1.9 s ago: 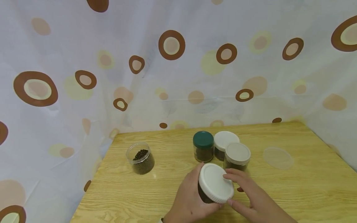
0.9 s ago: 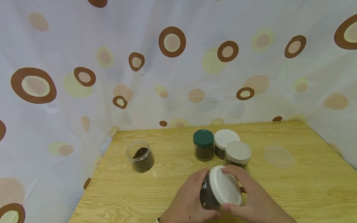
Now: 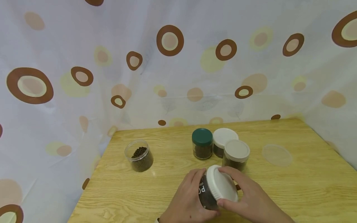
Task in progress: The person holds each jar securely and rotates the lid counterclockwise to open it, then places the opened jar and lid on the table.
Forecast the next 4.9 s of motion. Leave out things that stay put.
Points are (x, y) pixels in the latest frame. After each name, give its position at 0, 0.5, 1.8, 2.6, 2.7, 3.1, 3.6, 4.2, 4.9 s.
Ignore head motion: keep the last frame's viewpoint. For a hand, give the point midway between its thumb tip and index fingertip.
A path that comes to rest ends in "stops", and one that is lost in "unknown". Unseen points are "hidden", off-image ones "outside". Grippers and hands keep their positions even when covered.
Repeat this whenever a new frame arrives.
large white ribbed lid: (222, 186) (223, 187) (216, 185) (220, 187) (220, 190) (220, 191) (220, 190) (222, 192) (222, 194)
right hand: (219, 181) (220, 182) (222, 180) (219, 183) (219, 185) (221, 189) (223, 180) (223, 177) (221, 187)

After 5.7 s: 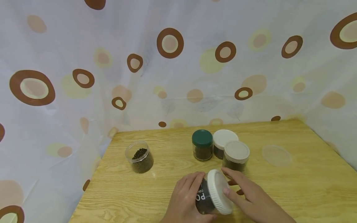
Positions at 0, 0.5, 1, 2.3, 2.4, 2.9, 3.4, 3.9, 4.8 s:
right hand: (224, 174) (221, 180) (221, 189) (220, 181) (219, 184) (221, 191) (221, 178) (222, 179) (219, 189)

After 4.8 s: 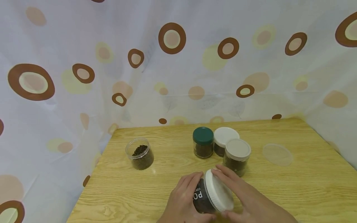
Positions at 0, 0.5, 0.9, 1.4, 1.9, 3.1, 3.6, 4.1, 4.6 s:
clear plastic jar with black label: (201, 197) (201, 196) (201, 196) (200, 197) (200, 198) (178, 185) (147, 178) (138, 178) (135, 177)
large white ribbed lid: (219, 191) (218, 190) (219, 190) (218, 191) (219, 191) (227, 188) (232, 192) (233, 193) (233, 195)
left hand: (213, 189) (213, 189) (213, 189) (212, 189) (212, 189) (180, 178) (151, 174) (141, 174) (137, 175)
right hand: (220, 187) (222, 175) (222, 173) (217, 187) (219, 188) (227, 182) (230, 185) (232, 186) (231, 188)

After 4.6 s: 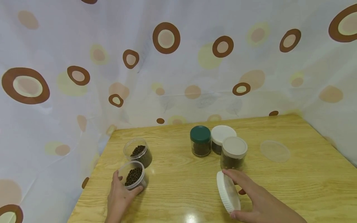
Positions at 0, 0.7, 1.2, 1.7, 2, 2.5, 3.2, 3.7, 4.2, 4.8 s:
large white ribbed lid: (229, 193) (235, 191) (261, 181) (279, 174) (282, 174) (285, 174) stops
left hand: (135, 175) (132, 172) (154, 171) (159, 174) (160, 174) (160, 173) (161, 174) (170, 169) (187, 162) (221, 154)
right hand: (228, 186) (235, 185) (257, 175) (276, 169) (279, 170) (280, 169) (276, 160) (248, 172) (233, 184) (237, 182)

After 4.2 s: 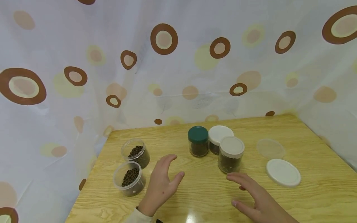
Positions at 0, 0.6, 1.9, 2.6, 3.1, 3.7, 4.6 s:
tall clear jar of dark beans: (230, 161) (230, 161) (230, 161) (220, 159) (193, 153) (189, 160) (205, 172)
beige lid: (231, 146) (231, 146) (232, 149) (221, 146) (196, 140) (195, 149) (217, 165)
left hand: (185, 162) (219, 154) (233, 151) (223, 151) (199, 145) (198, 154) (213, 168)
right hand: (231, 184) (234, 181) (238, 184) (239, 182) (236, 183) (231, 180) (217, 160)

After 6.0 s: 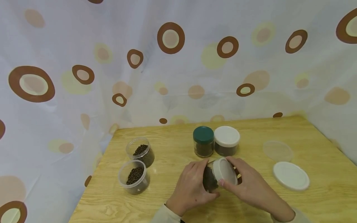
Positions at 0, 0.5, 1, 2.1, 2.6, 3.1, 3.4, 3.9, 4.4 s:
tall clear jar of dark beans: (210, 177) (210, 185) (208, 183) (205, 183) (206, 185) stops
beige lid: (225, 173) (224, 179) (224, 178) (224, 178) (225, 182) stops
left hand: (217, 173) (219, 180) (218, 179) (216, 178) (218, 180) stops
right hand: (224, 165) (221, 174) (223, 173) (227, 165) (223, 174) (221, 174) (226, 167) (224, 168) (223, 173)

